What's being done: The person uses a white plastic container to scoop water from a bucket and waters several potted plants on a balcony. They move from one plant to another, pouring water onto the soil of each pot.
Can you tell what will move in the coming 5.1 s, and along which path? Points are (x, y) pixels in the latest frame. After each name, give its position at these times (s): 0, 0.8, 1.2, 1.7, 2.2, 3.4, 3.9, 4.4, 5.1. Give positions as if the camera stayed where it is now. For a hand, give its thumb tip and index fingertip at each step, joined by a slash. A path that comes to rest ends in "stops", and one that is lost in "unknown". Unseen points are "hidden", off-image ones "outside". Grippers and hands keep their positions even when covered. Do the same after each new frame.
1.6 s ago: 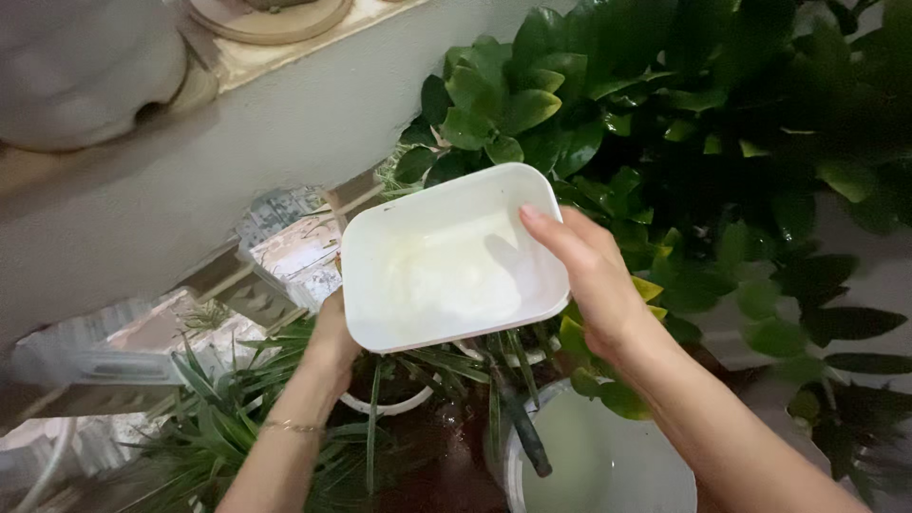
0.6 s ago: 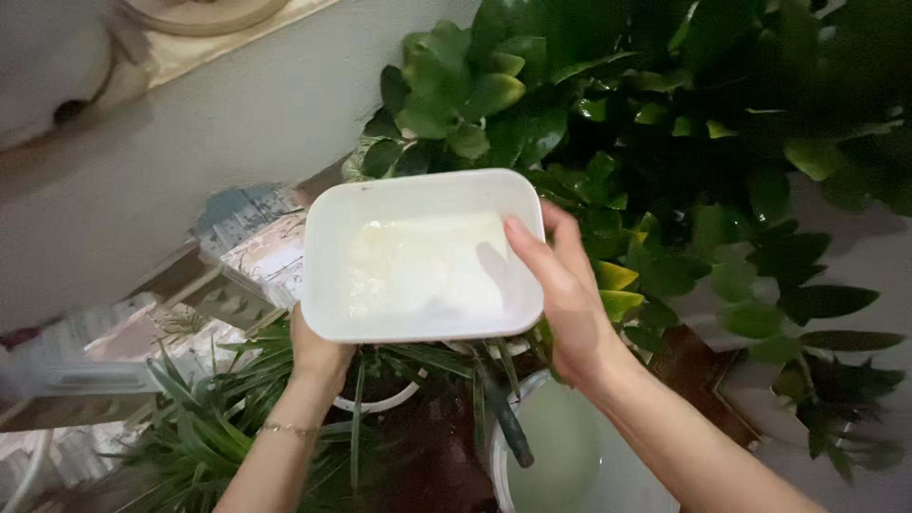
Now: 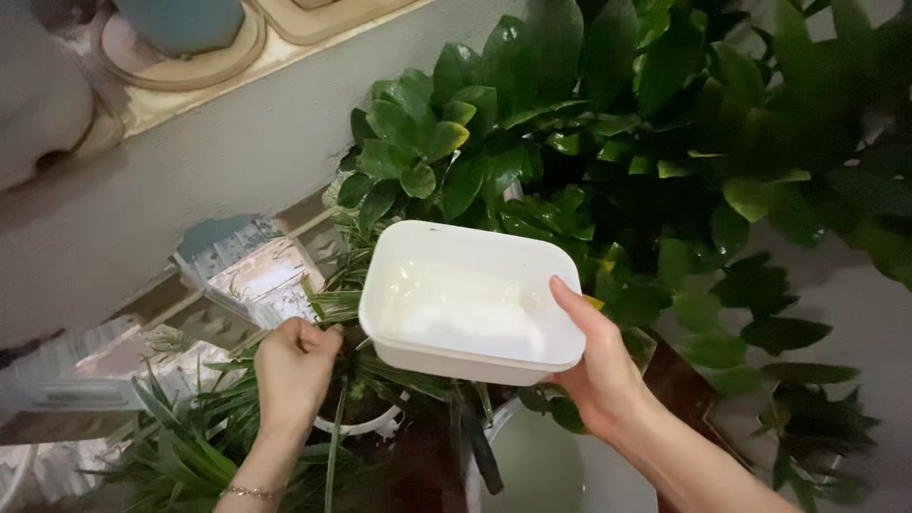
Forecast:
white rectangular plastic container: (472, 302) (692, 507) (626, 470) (561, 425) (588, 473) outside (168, 491) (190, 490) (115, 507)
left hand: (333, 332)/(321, 354) (591, 478)/(591, 461) (573, 494)/(560, 462) (555, 496)/(551, 472) outside/(551, 490) (210, 510)/(226, 490) (187, 474)/(205, 469) (223, 499)/(236, 478) outside
right hand: (559, 278)/(526, 291) (758, 489)/(753, 477) (641, 488)/(668, 434) (584, 447)/(578, 402) (631, 492)/(624, 452) outside/(276, 443) (211, 497)/(228, 420) (225, 500)/(242, 401) (176, 492)/(190, 455)

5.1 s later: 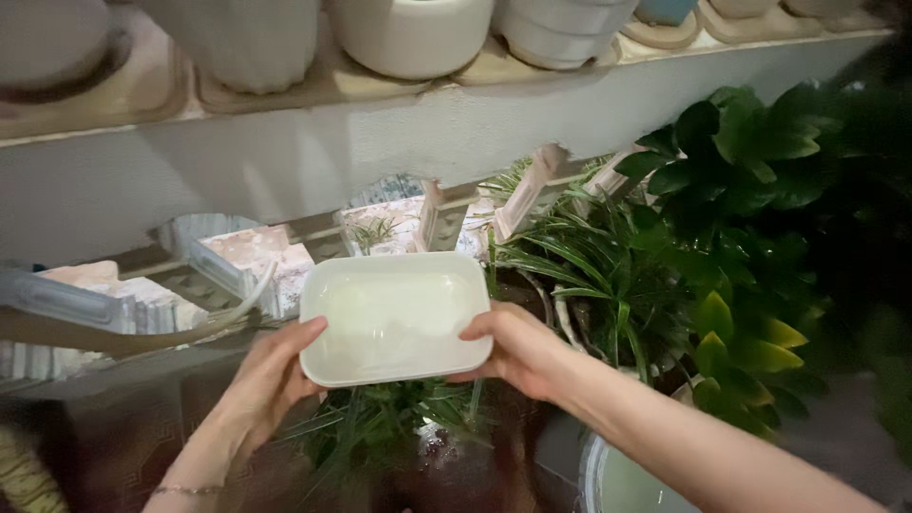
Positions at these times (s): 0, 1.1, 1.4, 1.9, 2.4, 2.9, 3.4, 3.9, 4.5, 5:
white rectangular plastic container: (396, 319) (293, 329) (297, 324) (524, 220) outside outside outside outside hidden hidden
left hand: (323, 319)/(338, 336) (208, 336)/(209, 340) (150, 348)/(198, 349) (327, 171)/(372, 243) unknown
right hand: (465, 331)/(449, 315) (389, 334)/(396, 326) (427, 265)/(411, 273) (879, 0)/(805, 39) unknown

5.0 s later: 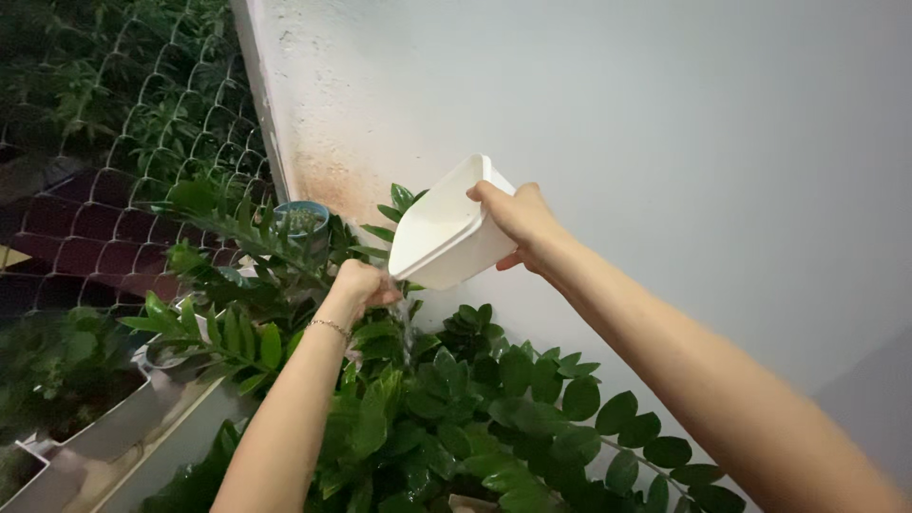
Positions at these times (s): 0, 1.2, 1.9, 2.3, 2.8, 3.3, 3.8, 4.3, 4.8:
white rectangular plastic container: (453, 228) (339, 246) (61, 439) (240, 435) outside outside (189, 432) outside hidden
left hand: (384, 274)/(389, 282) (262, 299)/(261, 301) (45, 479)/(30, 509) (149, 455)/(177, 428) outside outside (204, 431)/(222, 445) outside outside
right hand: (474, 194)/(505, 205) (396, 211)/(407, 223) (139, 396)/(200, 385) (322, 417)/(365, 401) outside/(343, 470) outside/(262, 452) (207, 427)/(287, 398) outside unknown

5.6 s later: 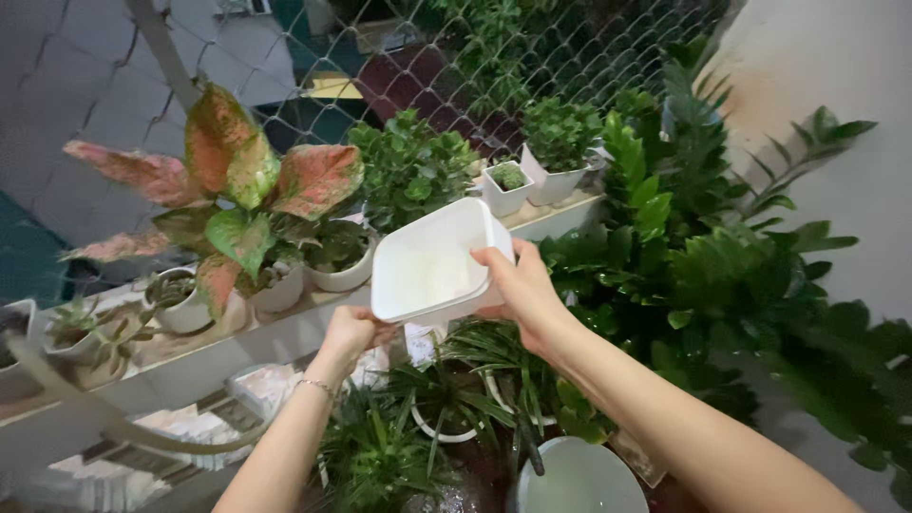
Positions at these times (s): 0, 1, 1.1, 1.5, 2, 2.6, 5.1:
white rectangular plastic container: (440, 264) (581, 243) (586, 257) (700, 224) (730, 223) (704, 406) (575, 349)
left hand: (380, 327)/(391, 321) (495, 315)/(505, 289) (495, 314)/(509, 290) (519, 313)/(540, 284) (613, 317)/(643, 270) (602, 423)/(627, 394) unknown
right hand: (478, 252)/(497, 244) (591, 250)/(648, 222) (616, 258)/(627, 256) (716, 233)/(757, 220) (731, 266)/(737, 203) (726, 456)/(699, 403) (623, 345)/(595, 342)

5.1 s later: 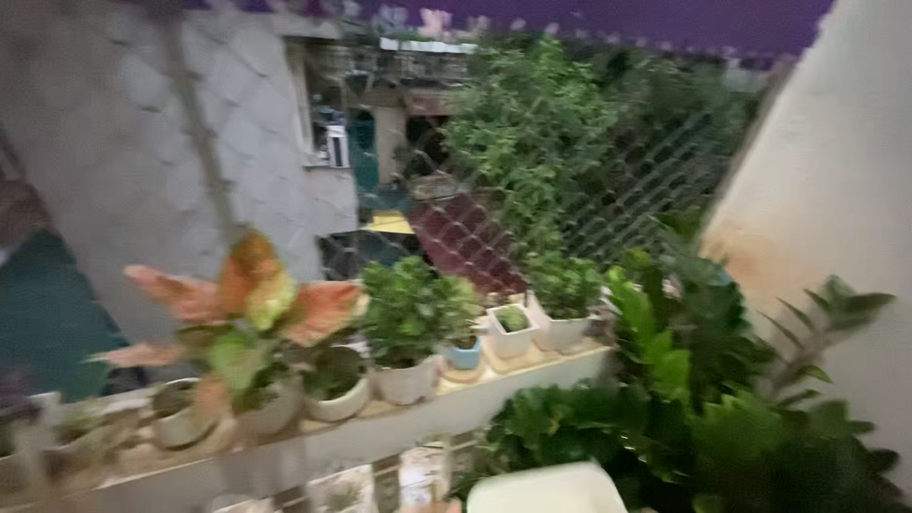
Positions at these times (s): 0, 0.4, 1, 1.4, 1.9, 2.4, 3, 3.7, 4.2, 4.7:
white rectangular plastic container: (544, 496) (401, 353) (338, 295) (375, 298) (486, 307) (683, 396) (859, 389) (891, 313) outside outside
right hand: (592, 498)/(567, 491) (466, 363)/(448, 363) (365, 205)/(359, 221) (386, 254)/(401, 260) (586, 247)/(575, 214) (802, 352)/(804, 338) outside outside outside outside

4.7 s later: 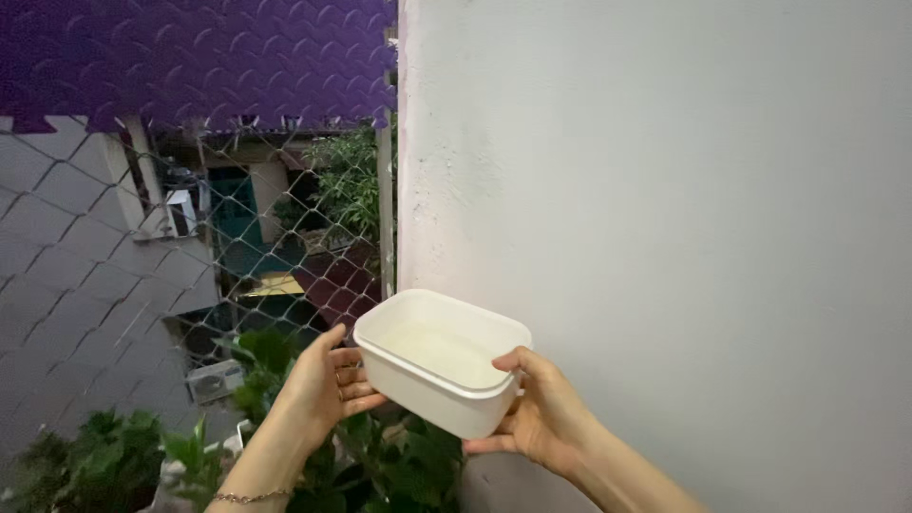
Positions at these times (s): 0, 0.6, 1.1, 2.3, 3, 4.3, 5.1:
white rectangular plastic container: (442, 361) (474, 308) (456, 311) (478, 331) (474, 325) (421, 297) (421, 308)
left hand: (339, 331)/(367, 357) (401, 353)/(403, 355) (358, 409)/(343, 403) (422, 333)/(431, 335) (436, 334)/(440, 340) (400, 269)/(385, 270) (388, 293)/(395, 307)
right hand: (502, 357)/(499, 368) (498, 313)/(517, 336) (477, 308)/(495, 332) (492, 320)/(513, 357) (490, 317)/(512, 347) (469, 309)/(443, 324) (488, 294)/(459, 319)

